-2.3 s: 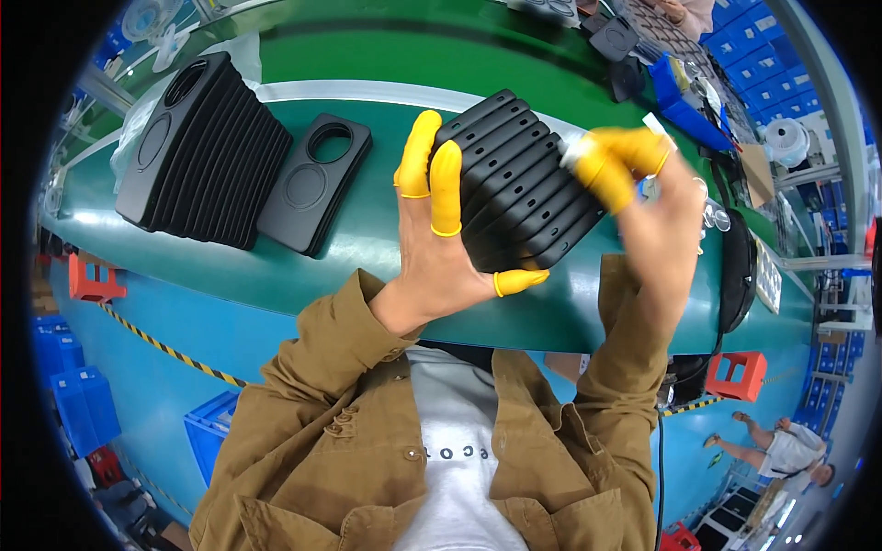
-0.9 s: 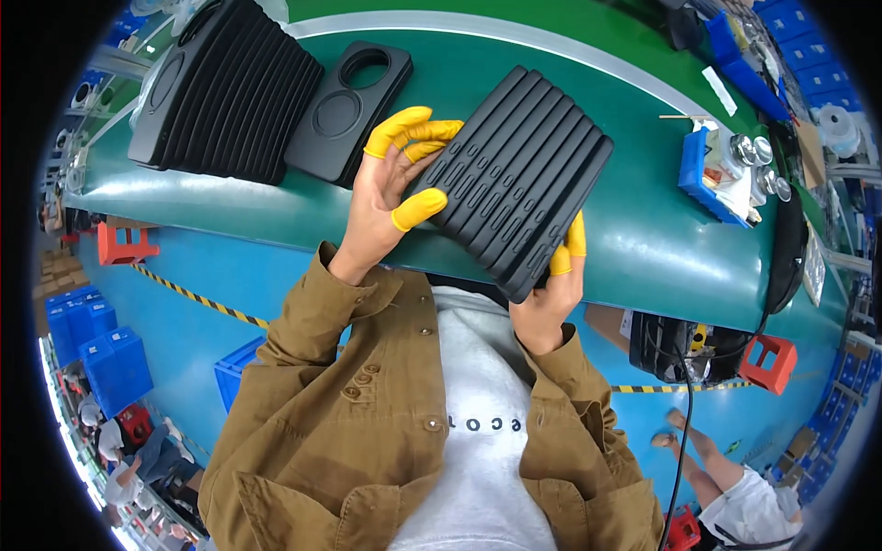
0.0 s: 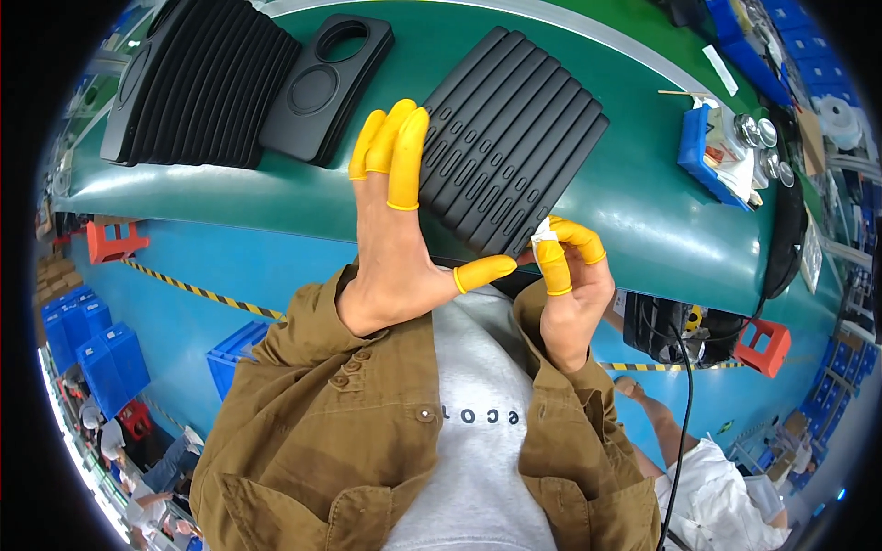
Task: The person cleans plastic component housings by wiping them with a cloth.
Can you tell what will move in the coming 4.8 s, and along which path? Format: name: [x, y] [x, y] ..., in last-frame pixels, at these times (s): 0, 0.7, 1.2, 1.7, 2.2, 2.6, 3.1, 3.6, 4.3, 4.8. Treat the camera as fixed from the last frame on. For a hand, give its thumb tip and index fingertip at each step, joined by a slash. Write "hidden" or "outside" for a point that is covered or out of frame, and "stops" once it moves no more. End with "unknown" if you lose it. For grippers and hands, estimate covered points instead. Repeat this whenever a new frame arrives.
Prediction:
stack of black phone cases: [507, 145] [511, 139] [498, 140] [509, 139] [502, 140] [496, 141] [506, 137] [504, 139] [492, 144] [479, 147]
small white wiping cloth: [543, 231] [582, 65] [509, 72] [616, 18] [751, 129] [505, 131] [574, 34] [566, 37] [481, 49] [416, 120]
left hand: [503, 258]/[431, 112] [515, 262]/[425, 115] [513, 260]/[422, 126] [511, 256]/[418, 127] unknown
right hand: [540, 247]/[547, 230] [594, 82]/[598, 64] [523, 85]/[532, 63] [631, 26]/[637, 18] [751, 137]/[763, 141] [527, 146]/[527, 120] [587, 50]/[591, 41] [579, 51]/[583, 40] [500, 67]/[504, 48] [441, 127]/[432, 105]

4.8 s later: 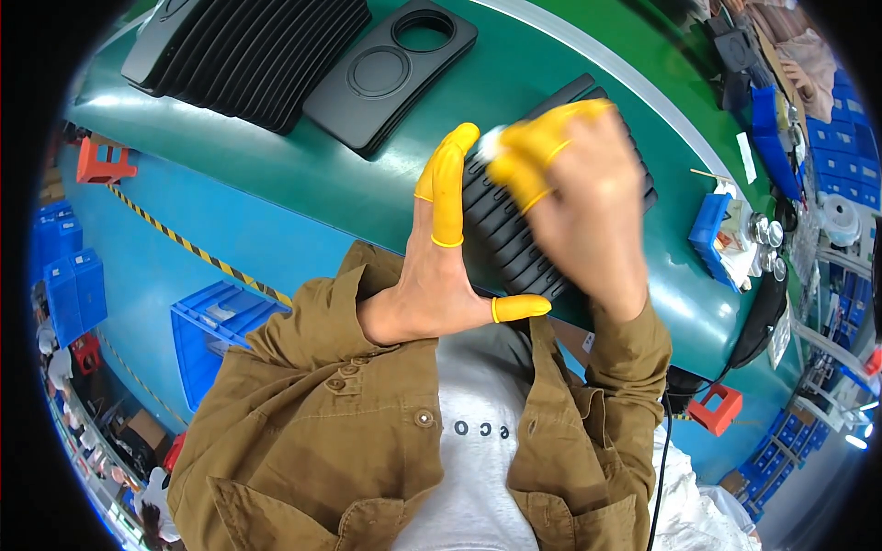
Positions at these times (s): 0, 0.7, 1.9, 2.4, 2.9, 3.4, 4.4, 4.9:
stack of black phone cases: [544, 193] [548, 196] hidden [550, 165] [547, 175] [560, 204] [578, 208] [593, 212]
small white wiping cloth: [489, 145] [472, 172] [565, 221] [469, 215] [663, 229] [649, 239] [625, 256] [636, 263]
right hand: [511, 160]/[511, 137] [493, 187]/[494, 162] [580, 235]/[590, 211] [497, 229]/[499, 202] [667, 235]/[672, 225] [605, 258]/[606, 244] [636, 272]/[657, 259] [651, 278]/[667, 273]

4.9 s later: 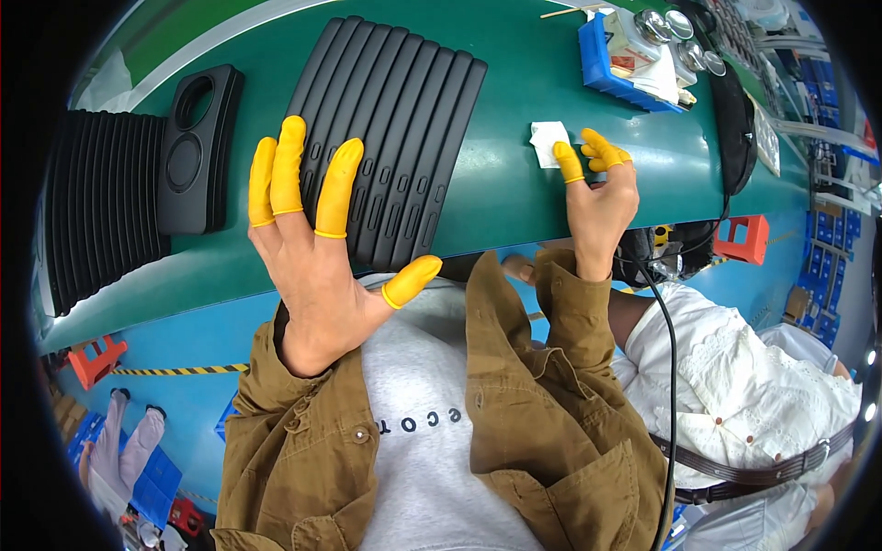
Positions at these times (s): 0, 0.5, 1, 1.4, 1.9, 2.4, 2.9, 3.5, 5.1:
stack of black phone cases: [412, 130] [435, 122] [457, 116] [444, 118] [427, 121] [409, 125] [388, 119] [386, 111] hidden
small white wiping cloth: [549, 143] [630, 116] [562, 134] [566, 125] [546, 138] [668, 24] [462, 65] outside hidden
right hand: [574, 149]/[588, 134] [648, 119]/[654, 113] [577, 130]/[584, 117] [584, 118]/[585, 108] [559, 143]/[565, 130] [670, 33]/[683, 31] [481, 75]/[473, 56] [428, 10]/outside [391, 105]/[396, 84]

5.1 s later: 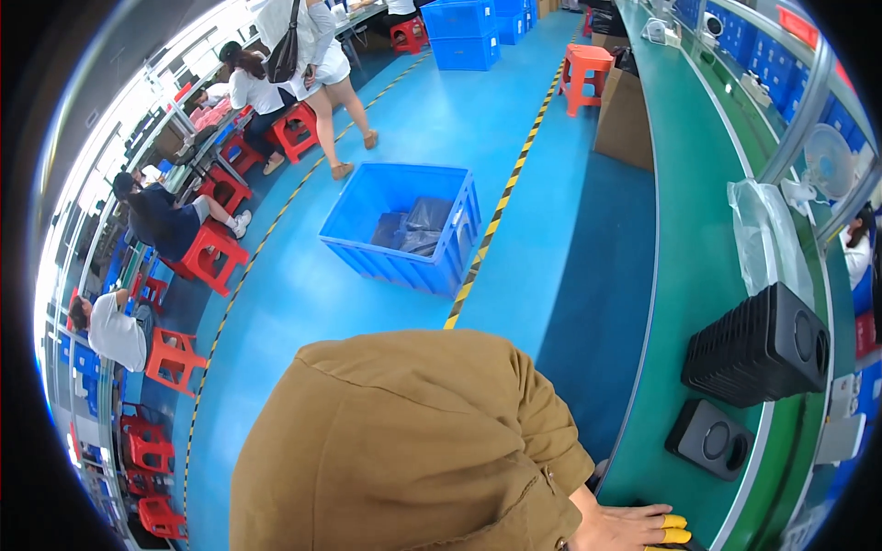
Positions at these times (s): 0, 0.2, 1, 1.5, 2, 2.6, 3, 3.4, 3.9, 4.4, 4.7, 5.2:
stack of black phone cases: hidden [681, 550] outside outside outside outside stops
left hand: outside outside outside/[685, 547] [656, 545]/[714, 504] outside/[694, 524] outside/[715, 528] outside/[719, 528] outside/[760, 526] outside outside outside outside

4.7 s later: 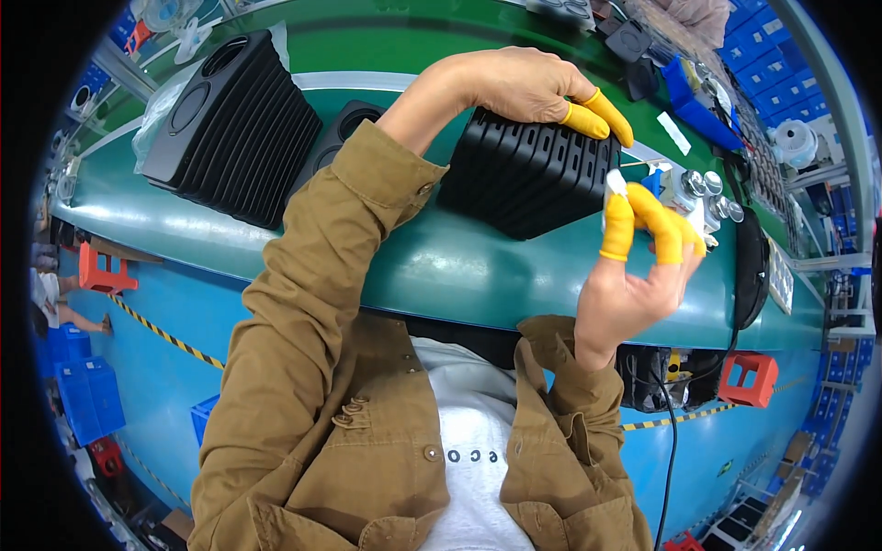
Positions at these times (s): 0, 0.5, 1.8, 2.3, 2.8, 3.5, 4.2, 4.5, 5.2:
stack of black phone cases: [531, 165] [530, 165] [533, 167] [526, 154] [540, 155] [543, 135] [521, 193] [516, 209] [509, 209]
small white wiping cloth: [615, 183] [548, 191] [571, 226] hidden hidden [597, 122] hidden hidden [555, 154]
left hand: [596, 135]/[608, 131] [601, 136]/[619, 135] [589, 137]/[606, 129] [458, 90]/[452, 92] [559, 218]/[498, 91] [558, 195]/[497, 84] [501, 234]/[448, 129] [500, 260]/[437, 146] [535, 272]/[441, 124]
right hand: [601, 199]/[624, 195] [543, 207]/[570, 199] [575, 232]/[582, 228] [564, 212]/[571, 195] [555, 230]/[569, 208] [604, 117]/[594, 103] [552, 256]/[566, 237] [551, 271]/[560, 250] [561, 175]/[570, 154]

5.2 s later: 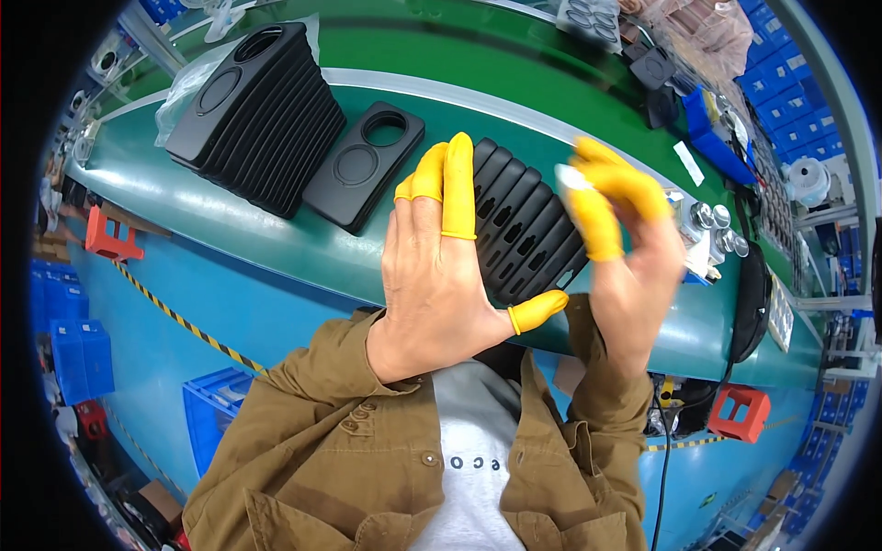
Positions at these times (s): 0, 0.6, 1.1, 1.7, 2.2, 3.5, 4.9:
stack of black phone cases: [521, 227] [534, 237] [529, 235] [492, 195] [564, 148] [577, 156] [577, 156]
small white wiping cloth: [571, 178] [571, 145] [639, 189] [613, 165] [591, 146] [648, 296] [477, 259]
black phone case with round cutout: hidden hidden hidden hidden [599, 140] [582, 200] [516, 272]
left hand: [539, 289]/[464, 137] [544, 297]/[463, 140] [539, 293]/[461, 139] [501, 205]/[456, 126] [497, 117]/[516, 113] [515, 242]/[561, 148] [469, 310]/[481, 200]
right hand: [575, 199]/[585, 179] [575, 145]/[576, 142] [648, 180]/[643, 171] [540, 257]/[554, 244] [587, 150]/[611, 133] [662, 295]/[656, 275] [468, 259]/[479, 250]

